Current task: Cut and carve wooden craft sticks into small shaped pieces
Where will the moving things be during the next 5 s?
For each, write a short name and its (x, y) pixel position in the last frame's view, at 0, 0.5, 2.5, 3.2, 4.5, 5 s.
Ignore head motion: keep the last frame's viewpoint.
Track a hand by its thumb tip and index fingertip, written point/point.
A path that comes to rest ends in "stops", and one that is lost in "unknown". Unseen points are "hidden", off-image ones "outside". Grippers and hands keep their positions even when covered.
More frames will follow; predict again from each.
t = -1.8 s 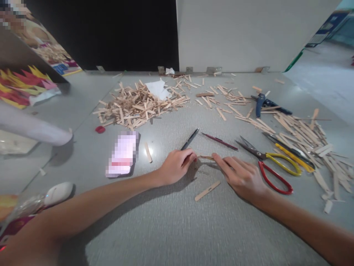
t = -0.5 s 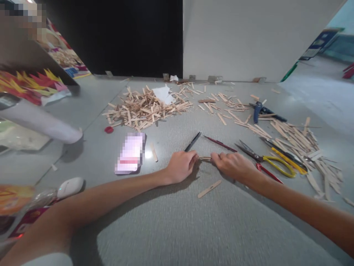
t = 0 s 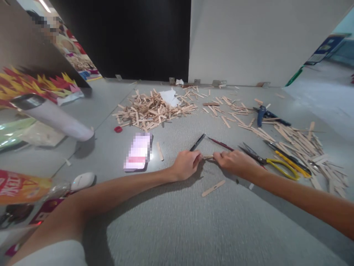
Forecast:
wooden craft stick: (207, 157) (206, 154) (202, 140) (209, 148) (209, 141) (212, 143)
yellow-handled craft knife: (213, 160) (211, 158) (217, 159) (224, 164) (234, 161) (232, 162)
left hand: (199, 156)/(197, 164) (201, 156)/(197, 163) (204, 157)/(209, 137) (203, 165)/(213, 146) (208, 150)/(209, 151) (203, 154)/(204, 165)
right hand: (224, 155)/(220, 161) (221, 155)/(218, 160) (216, 168)/(233, 178) (221, 170)/(240, 179) (229, 154)/(228, 172) (229, 159)/(230, 174)

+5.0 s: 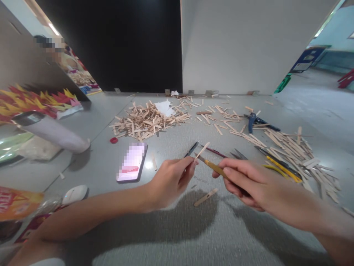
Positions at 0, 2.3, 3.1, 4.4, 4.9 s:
yellow-handled craft knife: (218, 170) (204, 169) (214, 169) (203, 169) (201, 170)
left hand: (192, 163)/(194, 174) (184, 165)/(192, 175) (198, 166)/(198, 173) (187, 162)/(191, 172) (188, 163)/(190, 173)
right hand: (214, 168)/(218, 183) (195, 178)/(200, 193) (218, 180)/(236, 207) (197, 184)/(202, 201) (198, 185)/(210, 196)

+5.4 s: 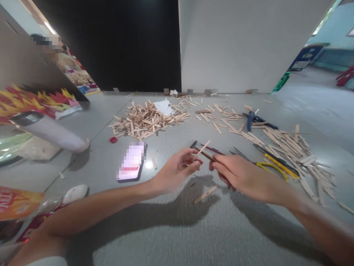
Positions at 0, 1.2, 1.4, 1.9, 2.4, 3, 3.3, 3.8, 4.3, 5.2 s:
wooden craft stick: (201, 151) (194, 165) (194, 165) (193, 149) (207, 166) (204, 167) (204, 168) (207, 162) (203, 163) (200, 163)
yellow-handled craft knife: (211, 158) (241, 155) (243, 150) (225, 154) (224, 162) (221, 175) (219, 176) (225, 172) (222, 172) (217, 170)
left hand: (204, 163)/(199, 160) (203, 179)/(196, 169) (206, 173)/(198, 167) (194, 146)/(188, 153) (196, 159)/(194, 170) (196, 162)/(196, 174) (196, 162)/(198, 175) (198, 164)/(204, 168) (193, 163)/(190, 173) (190, 161)/(186, 178)
right hand: (210, 164)/(216, 178) (232, 160)/(256, 168) (237, 155)/(261, 163) (227, 158)/(224, 167) unknown

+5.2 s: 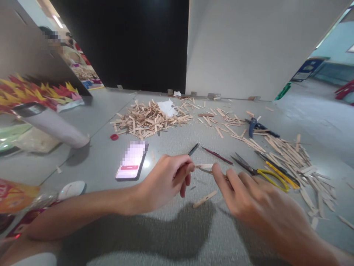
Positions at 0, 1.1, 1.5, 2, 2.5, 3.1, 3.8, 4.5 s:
wooden craft stick: (204, 166) (201, 158) (199, 157) (196, 151) (196, 150) (198, 154) (196, 152) (202, 163)
yellow-handled craft knife: (220, 174) (209, 165) (213, 176) (218, 178) (213, 180) (214, 182) (204, 185) (213, 186)
left hand: (193, 163)/(188, 181) (196, 162)/(191, 175) (200, 173)/(205, 149) (192, 170)/(200, 144) (188, 169)/(199, 149) (184, 175)/(198, 155) (182, 174)/(197, 154) (186, 180)/(203, 161)
right hand: (243, 182)/(216, 166) (227, 167)/(217, 173) (211, 177)/(211, 192) (228, 184)/(213, 175) (223, 190)/(217, 200) (212, 202)/(219, 209) (200, 195)/(211, 206) (205, 203)/(216, 211)

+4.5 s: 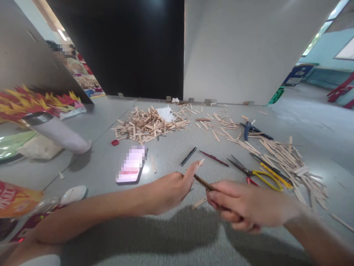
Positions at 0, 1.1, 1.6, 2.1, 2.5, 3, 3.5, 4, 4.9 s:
wooden craft stick: (199, 165) (200, 155) (201, 154) (203, 157) (198, 156) (201, 153) (202, 154) (205, 159) (202, 161)
yellow-handled craft knife: (208, 186) (210, 171) (213, 166) (213, 172) (199, 172) (202, 172) (207, 174) (215, 177) (198, 171)
left hand: (184, 182)/(199, 164) (191, 165)/(183, 182) (199, 170)/(197, 165) (186, 169)/(190, 178) (187, 167)/(185, 178) (188, 168)/(185, 178) (185, 166)/(182, 178) (189, 169)/(189, 183) (184, 172)/(184, 186)
right hand: (201, 201)/(212, 210) (209, 178)/(212, 197) (214, 172)/(219, 187) (213, 176)/(219, 194) (193, 183)/(199, 192) (195, 188)/(195, 197) unknown

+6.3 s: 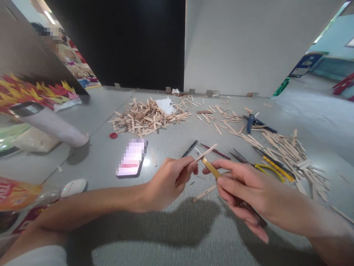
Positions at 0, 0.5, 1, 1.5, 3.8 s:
wooden craft stick: (205, 154) (207, 155) (214, 171) (204, 187) (211, 162)
yellow-handled craft knife: (217, 174) (220, 177) (226, 183) (216, 195) (213, 185)
left hand: (193, 165)/(194, 178) (196, 164)/(196, 181) (212, 187)/(210, 162) (213, 204)/(206, 190) (202, 167)/(203, 174)
right hand: (207, 179)/(198, 175) (212, 182)/(199, 170) (225, 186)/(234, 201) (215, 193)/(225, 208) unknown

